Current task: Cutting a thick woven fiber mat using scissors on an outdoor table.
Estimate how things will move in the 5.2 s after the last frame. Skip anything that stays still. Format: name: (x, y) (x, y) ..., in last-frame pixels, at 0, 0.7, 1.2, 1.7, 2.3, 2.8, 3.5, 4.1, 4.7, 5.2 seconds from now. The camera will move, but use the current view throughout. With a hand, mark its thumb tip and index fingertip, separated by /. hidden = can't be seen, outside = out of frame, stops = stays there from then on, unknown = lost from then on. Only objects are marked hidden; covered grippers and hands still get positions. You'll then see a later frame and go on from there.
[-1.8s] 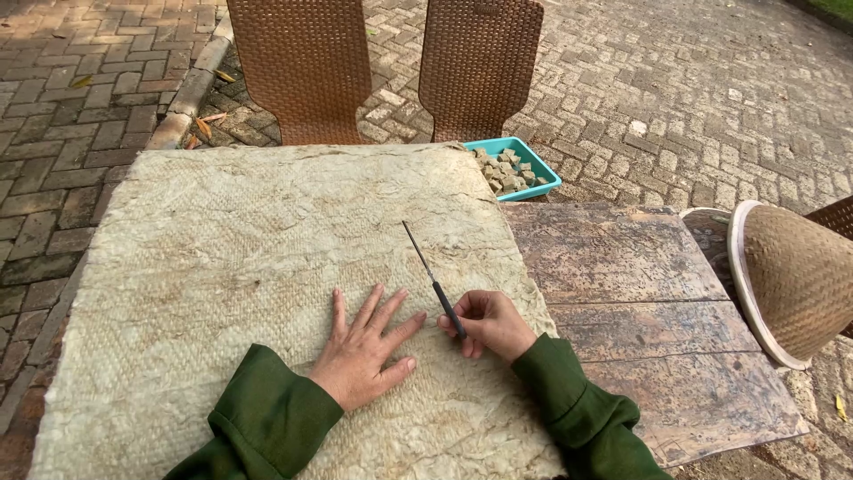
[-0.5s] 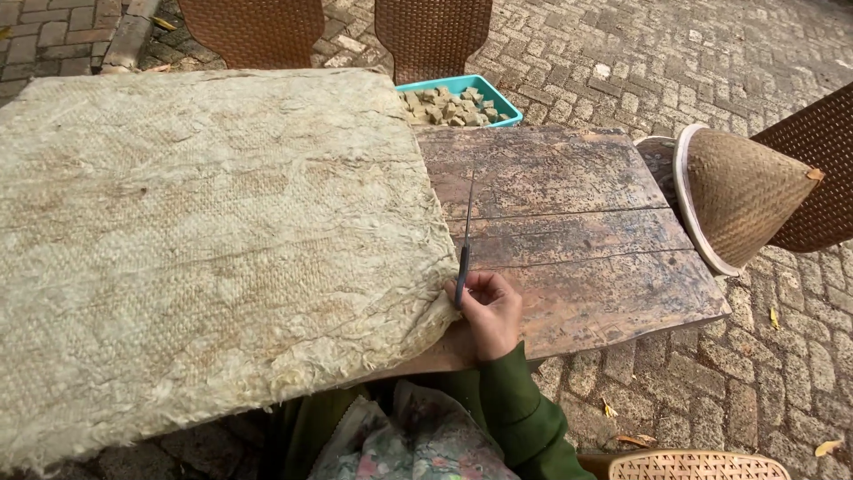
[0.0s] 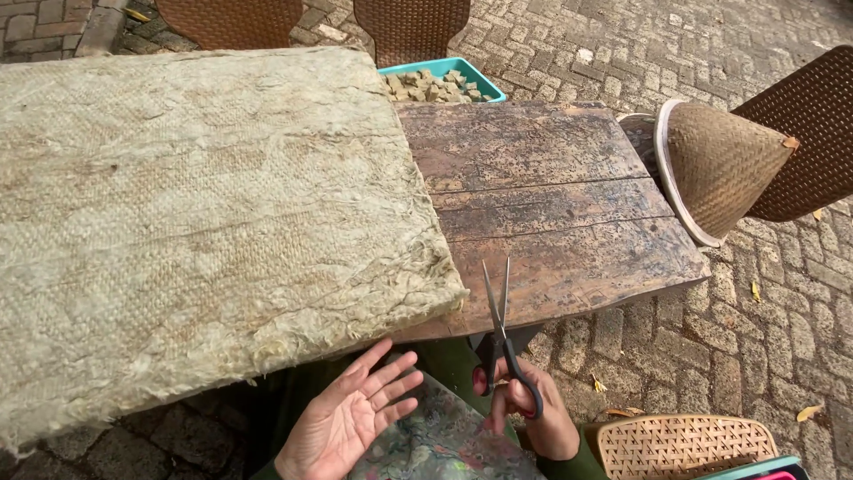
black-handled scissors: (501, 339) (473, 366) (489, 344) (463, 328) (455, 338) (459, 330) (463, 339) (458, 326) (463, 340) (472, 352)
thick beige fiber mat: (193, 207) (200, 208) (214, 226) (205, 214) (214, 197) (222, 198) (222, 204) stops
left hand: (366, 370)/(394, 348) (359, 289)/(380, 288) (375, 321)/(395, 327) (383, 328)/(400, 323) (393, 306)/(405, 294) (414, 307)/(415, 294) (417, 312)/(425, 306) (417, 314)/(431, 320) (421, 316)/(431, 309) (418, 314)/(430, 305)
right hand: (513, 378)/(490, 374) (492, 404)/(471, 406) (529, 373)/(503, 374) (488, 360)/(465, 366) (459, 372)/(464, 377) (469, 364)/(468, 371) (467, 379)/(473, 378) (467, 359)/(460, 366) (467, 371)/(476, 376) (483, 384)/(485, 383)

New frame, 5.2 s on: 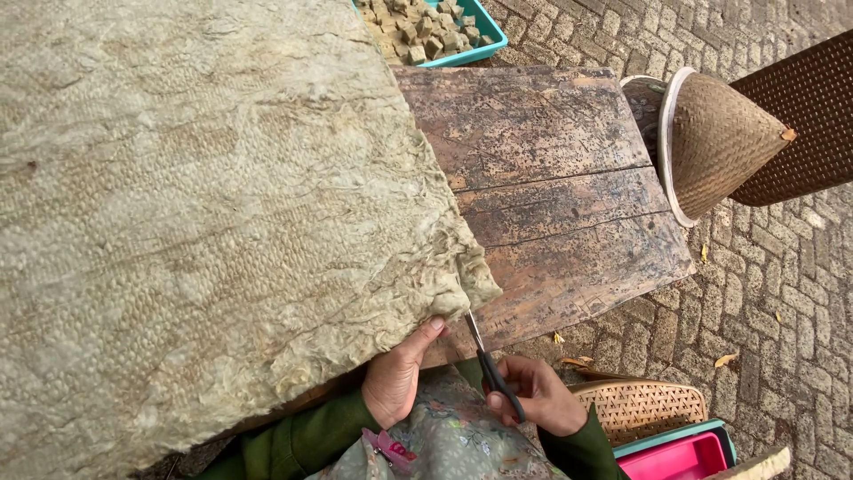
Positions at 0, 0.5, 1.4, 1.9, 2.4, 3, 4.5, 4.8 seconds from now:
black-handled scissors: (484, 356) (577, 346) (610, 321) (562, 371) (529, 402) (473, 325) (470, 312) (472, 319)
right hand: (496, 393)/(495, 386) (579, 341)/(550, 326) (707, 297)/(645, 302) (638, 272)/(629, 273) (647, 316)/(638, 320) (476, 362)/(475, 368) (467, 334)/(467, 347) (465, 344)/(471, 349)

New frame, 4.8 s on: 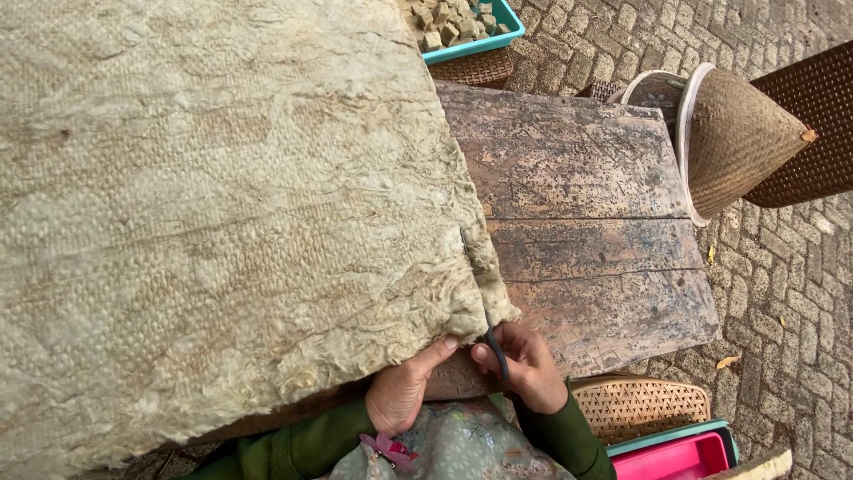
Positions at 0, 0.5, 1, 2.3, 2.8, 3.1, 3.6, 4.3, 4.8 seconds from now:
black-handled scissors: (488, 324) (485, 298) (487, 304) (477, 273) (479, 281) (474, 268) (474, 272) (473, 255) (479, 268)
left hand: (447, 338)/(456, 319) (450, 341)/(461, 326) (450, 342)/(458, 321) (449, 342)/(454, 313) (449, 341)/(460, 324) (430, 320)/(449, 309) (430, 321)/(447, 309) (432, 323)/(445, 307) (434, 327)/(444, 311)
right hand: (480, 349)/(484, 354) (484, 325)/(483, 332) (482, 329)/(483, 332) (477, 301)/(477, 313) (477, 310)/(481, 318) (471, 293)/(477, 305) (466, 295)/(465, 299) (467, 277)/(470, 287) (468, 287)/(470, 294)

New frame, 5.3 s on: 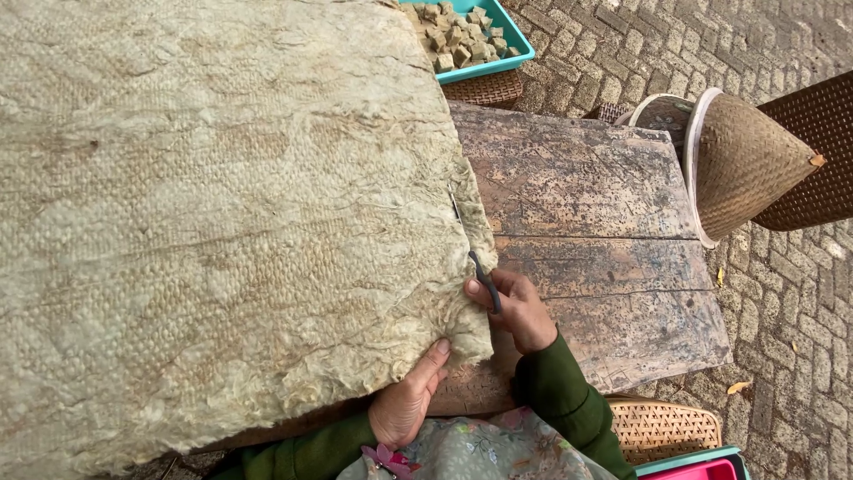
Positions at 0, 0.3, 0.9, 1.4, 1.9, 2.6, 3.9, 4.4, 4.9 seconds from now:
black-handled scissors: (476, 263) (475, 265) (473, 256) (472, 252) (470, 245) (469, 262) (474, 259) (464, 255) (468, 266)
thick beige fiber mat: (240, 199) (241, 199) (240, 200) (239, 204) (241, 203) (235, 211) (226, 234) (219, 216) (217, 215)
left hand: (439, 342)/(448, 325) (440, 343)/(448, 325) (439, 342)/(449, 327) (437, 342)/(452, 336) (440, 342)/(452, 325) (419, 373)/(454, 395) (355, 400)/(376, 381) (336, 402)/(366, 369) (339, 400)/(367, 369)
right hand: (471, 284)/(472, 294) (469, 290)/(467, 296) (465, 278)/(463, 285) (470, 272)/(468, 283) (461, 270)/(459, 275) (467, 296)/(466, 309) (471, 283)/(493, 318) (464, 307)/(479, 318) (464, 301)/(468, 309)

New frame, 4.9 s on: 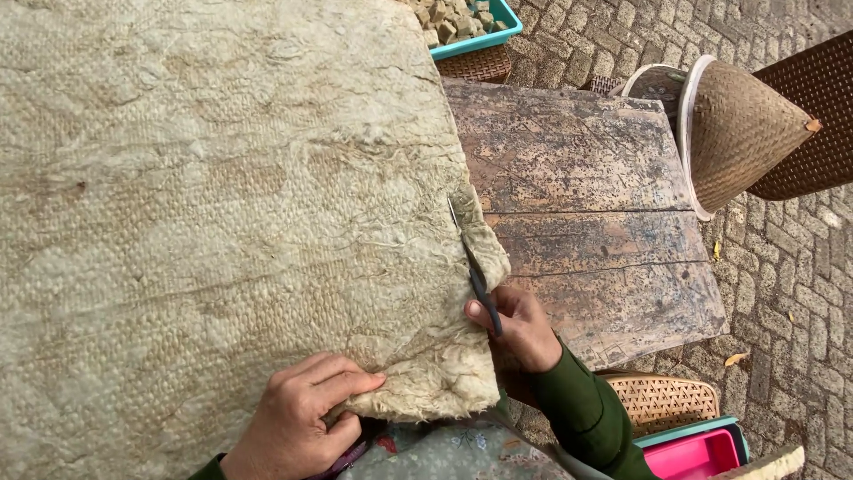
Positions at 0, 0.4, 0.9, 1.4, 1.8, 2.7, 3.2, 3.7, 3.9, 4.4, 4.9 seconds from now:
black-handled scissors: (475, 269) (473, 267) (471, 264) (479, 271) (471, 260) (467, 254) (478, 266) (587, 261) (523, 252) (604, 256) (530, 348)
right hand: (472, 306)/(475, 312) (472, 304)/(476, 314) (466, 297)/(474, 311) (483, 311)/(488, 325) (470, 295)/(480, 312) (460, 288)/(480, 307) (491, 305)/(514, 319) (523, 301)/(535, 263) (489, 293)/(510, 258) (569, 296)/(588, 264) (554, 383)/(540, 396)

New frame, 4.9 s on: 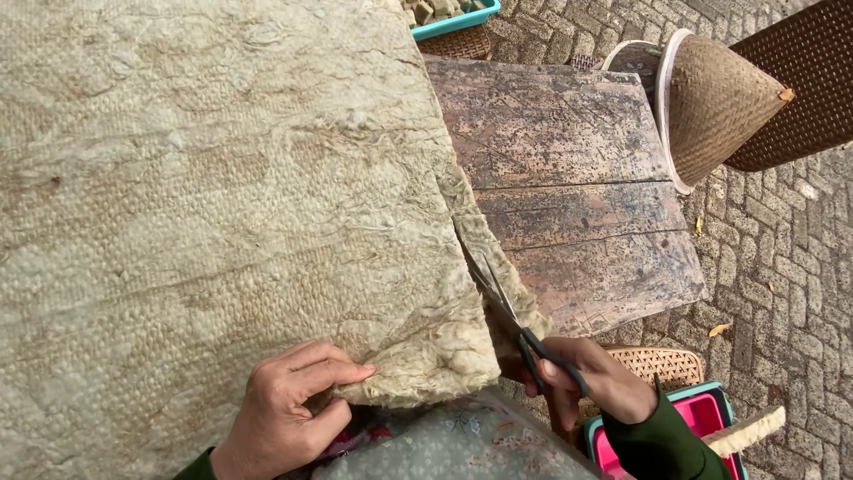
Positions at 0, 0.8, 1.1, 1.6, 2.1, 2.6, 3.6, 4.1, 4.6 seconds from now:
black-handled scissors: (520, 329) (469, 241) (470, 234) (472, 247) (465, 229) (459, 218) (455, 219) (451, 205) (455, 212)
thick beige fiber mat: (203, 216) (206, 220) (204, 220) (205, 221) (204, 220) (201, 226) stops
left hand: (340, 396)/(368, 373) (350, 409)/(375, 384) (348, 411)/(374, 387) (352, 410)/(378, 391) (352, 410)/(377, 392) (353, 412)/(376, 396) stops
right hand: (545, 362)/(531, 376) (466, 269)/(488, 301) (473, 266)/(481, 286) (467, 276)/(467, 285) (462, 255)/(481, 276) (455, 247)/(485, 283) (450, 235)/(454, 225) (454, 222)/(468, 244) (449, 233)/(456, 214)

